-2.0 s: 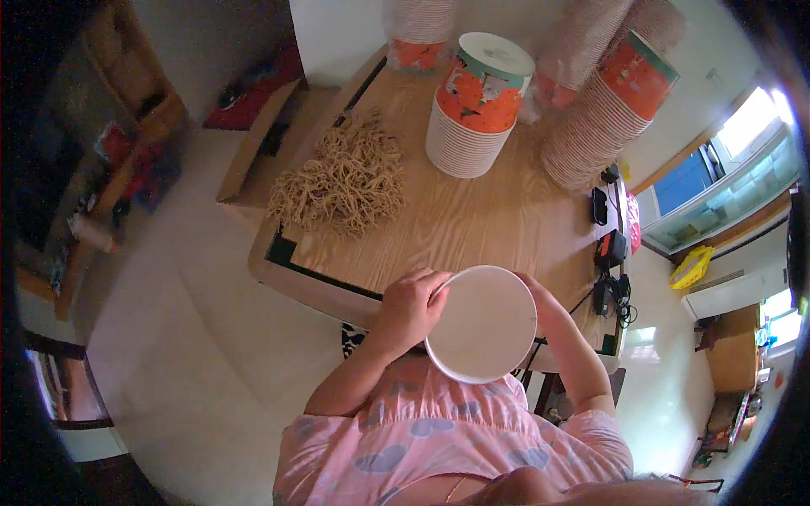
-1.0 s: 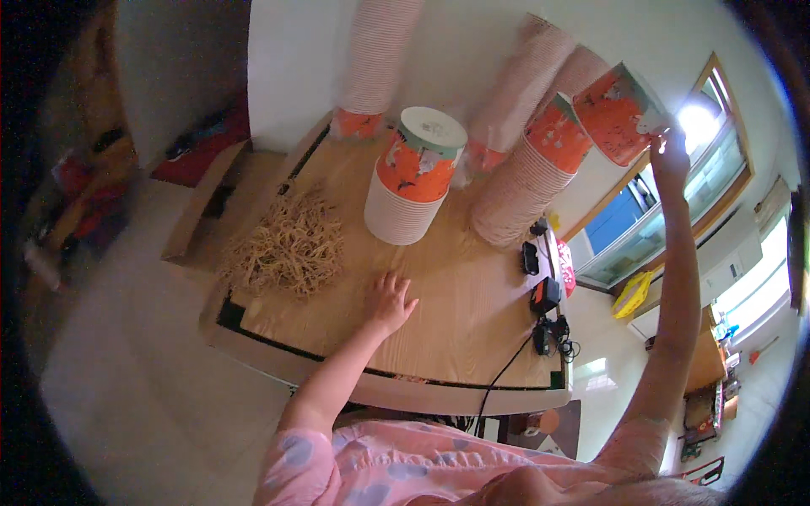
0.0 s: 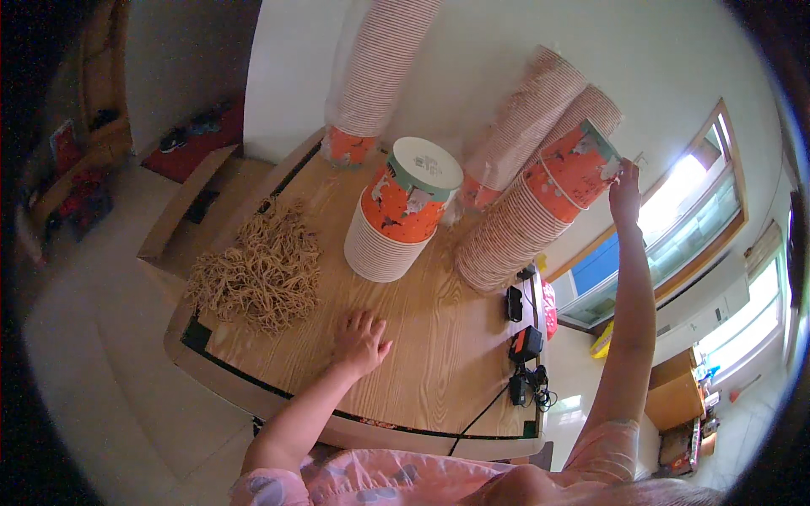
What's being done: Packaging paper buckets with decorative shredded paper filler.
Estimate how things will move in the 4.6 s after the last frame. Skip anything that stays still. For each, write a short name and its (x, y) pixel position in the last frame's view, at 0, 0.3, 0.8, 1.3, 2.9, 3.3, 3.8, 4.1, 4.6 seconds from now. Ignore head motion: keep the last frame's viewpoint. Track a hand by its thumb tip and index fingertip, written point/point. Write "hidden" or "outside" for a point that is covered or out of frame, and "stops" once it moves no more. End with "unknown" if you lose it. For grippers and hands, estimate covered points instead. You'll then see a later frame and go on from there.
orange and green Halloween paper bucket: (580, 164) (571, 169) (570, 171) (566, 174) stops
left hand: (388, 343)/(380, 323) (387, 342)/(380, 323) (388, 342)/(380, 323) (388, 343)/(381, 323) (390, 337)/(381, 319) (391, 341)/(383, 322) (387, 310)/(385, 288) (394, 277)/(401, 254) (397, 274)/(410, 256)
right hand: (619, 182)/(621, 160) (614, 188)/(613, 165) (610, 189)/(609, 166) (602, 198)/(606, 168) (553, 218)/(561, 213) (532, 229)/(533, 230) (449, 178)/(450, 159) (433, 185)/(434, 179) (431, 182)/(435, 176)

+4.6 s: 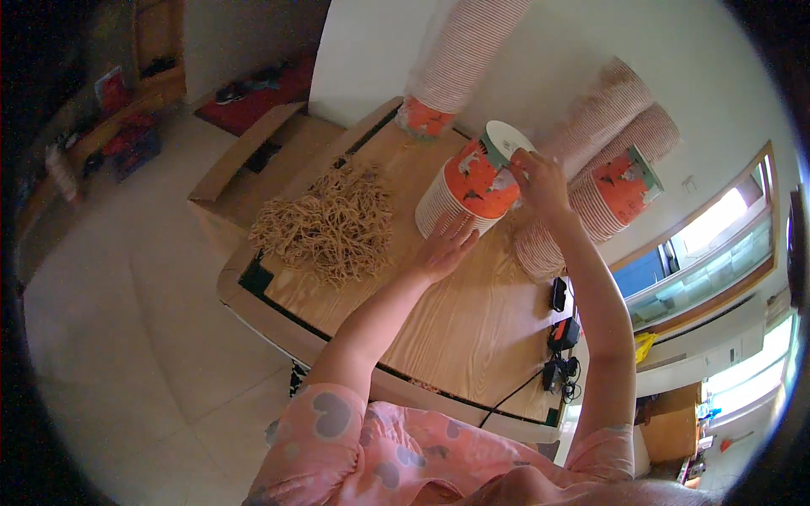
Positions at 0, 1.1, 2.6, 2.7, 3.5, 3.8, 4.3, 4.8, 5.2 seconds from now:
orange and green Halloween paper bucket: (489, 171) (492, 168) (441, 324) (441, 323) (421, 337) (438, 337) (434, 337) (427, 336) (423, 336)
left hand: (464, 246)/(479, 232) (466, 249)/(476, 231) (390, 345)/(387, 323) (396, 351)/(394, 330) (413, 376)/(430, 374) (416, 373)/(431, 365) (412, 373)/(431, 364) (390, 365)/(401, 366) (421, 376)/(438, 363)
right hand: (515, 166)/(519, 162) (521, 163)/(522, 160) (493, 356)/(496, 351) (491, 357)/(495, 352) (450, 390)/(464, 356) (465, 381)/(473, 360) (475, 389)/(472, 360) (464, 369)/(481, 341) (444, 371)/(461, 343)

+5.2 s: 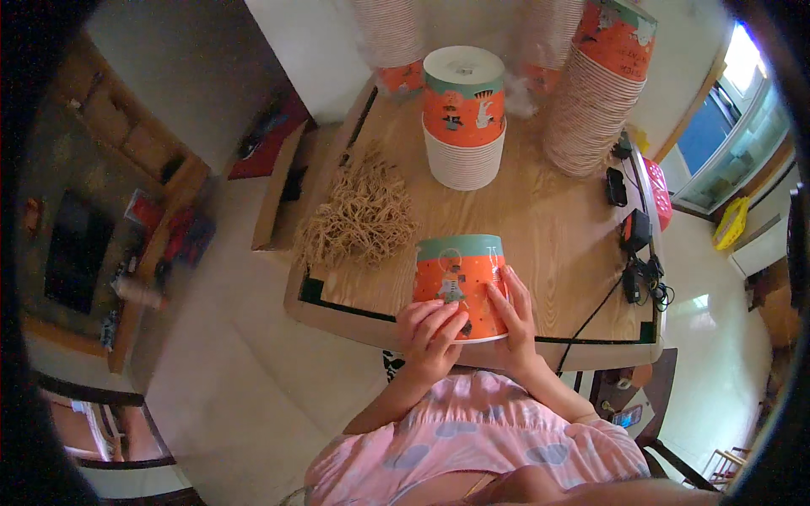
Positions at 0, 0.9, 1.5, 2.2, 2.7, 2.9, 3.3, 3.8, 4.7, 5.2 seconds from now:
orange and green Halloween paper bucket: (461, 287) (458, 292) (466, 310) (470, 257) (459, 260) stops
strand of tan paper twine: hidden hidden hidden hidden hidden hidden hidden hidden (289, 178) (409, 234)
left hand: (458, 331)/(464, 314) (460, 327)/(456, 306) (463, 327)/(464, 304) (447, 216)/(438, 221) (391, 250)/(388, 246) (397, 275)/(395, 269) (387, 271)/(386, 266) (383, 246)/(375, 250) (265, 48)/(273, 45) (466, 237)/(460, 233)
right hand: (484, 318)/(489, 286) (486, 333)/(483, 314) (490, 322)/(485, 316) (499, 338)/(498, 333) (504, 339)/(499, 333) (508, 335)/(504, 331) (511, 322)/(510, 318) (510, 319)/(511, 314) (537, 272)/(538, 265) (507, 236)/(508, 220)

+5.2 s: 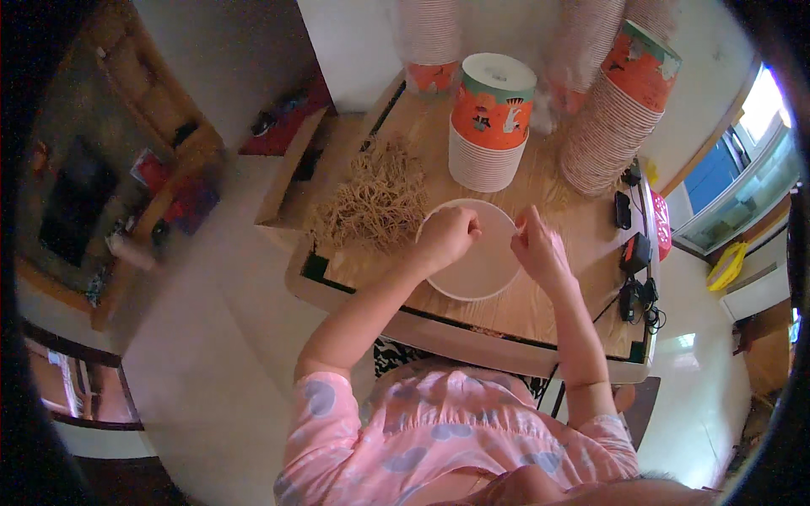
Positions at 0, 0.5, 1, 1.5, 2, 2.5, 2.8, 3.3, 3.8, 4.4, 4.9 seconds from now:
orange and green Halloween paper bucket: (470, 249) (470, 249) (470, 249) (470, 249) (470, 249) (470, 249) (468, 260) (499, 285) stops
strand of tan paper twine: (423, 223) (428, 225) (427, 226) (438, 223) (441, 224) (513, 212) (510, 215) (505, 221) (435, 255) (427, 258) (427, 255)
left hand: (478, 233)/(472, 229) (492, 240)/(488, 237) (507, 229)/(502, 225) (498, 223)/(496, 224) (502, 224)/(501, 224) (503, 224)/(504, 217) (497, 216)/(493, 210) (508, 224)/(508, 227) (500, 226)/(496, 228) (498, 226)/(493, 229) (494, 229)/(492, 233)
right hand: (517, 238)/(521, 222) (525, 245)/(534, 227) (517, 229)/(517, 228) (531, 221)/(526, 222) (523, 226)/(517, 221) (522, 225)/(519, 224) (527, 213)/(523, 215) (512, 213)/(513, 210) (503, 215)/(500, 216) (501, 212)/(507, 218) (496, 218)/(493, 212)

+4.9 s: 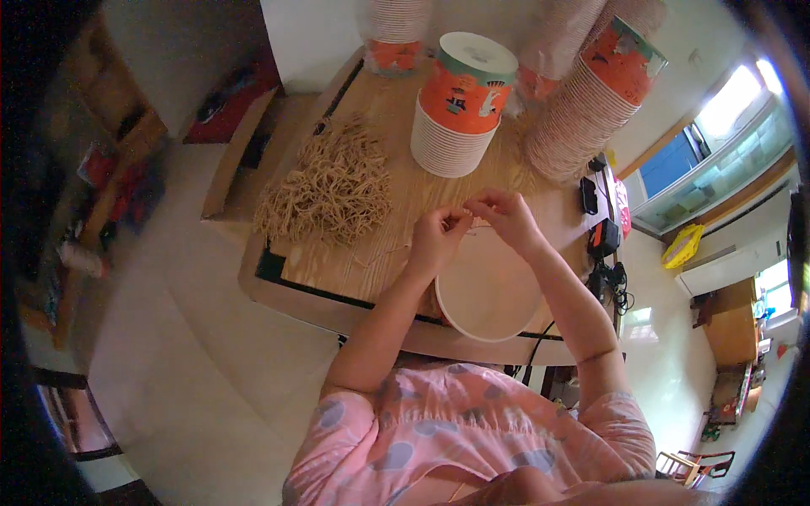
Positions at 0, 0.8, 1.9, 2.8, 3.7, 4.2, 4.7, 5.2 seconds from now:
orange and green Halloween paper bucket: (489, 283) (486, 283) (495, 297) (493, 297) (466, 303) stops
strand of tan paper twine: (396, 248) (458, 216) (468, 239) (460, 237) (395, 272) (392, 271) stops
left hand: (468, 219)/(464, 222) (457, 231)/(465, 225) (439, 249)/(456, 246) (461, 244)/(459, 236) (465, 238)/(462, 236) (460, 231)/(468, 234) stops
right hand: (470, 207)/(466, 201) (466, 207)/(468, 214) (467, 224)/(471, 229) (466, 226)/(472, 227) (473, 226)/(476, 227) (476, 231)/(475, 228) (479, 243)/(474, 234) (475, 243)/(470, 237)

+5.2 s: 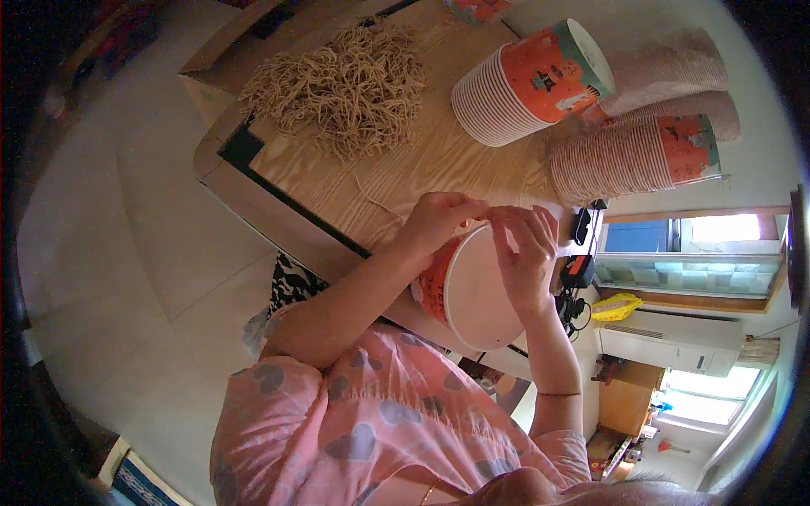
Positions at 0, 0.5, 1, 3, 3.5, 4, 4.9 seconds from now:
strand of tan paper twine: (386, 209) (386, 209) (382, 208) (371, 200) stops
left hand: (483, 206)/(487, 211) (484, 214)/(482, 212) (477, 208)/(477, 209) (454, 215)/(457, 199) (455, 214)/(454, 205) (455, 210)/(456, 199) (450, 203)/(450, 203)
right hand: (498, 223)/(500, 216) (508, 215)/(503, 207) (490, 216)/(488, 214) (473, 216)/(471, 210) stops

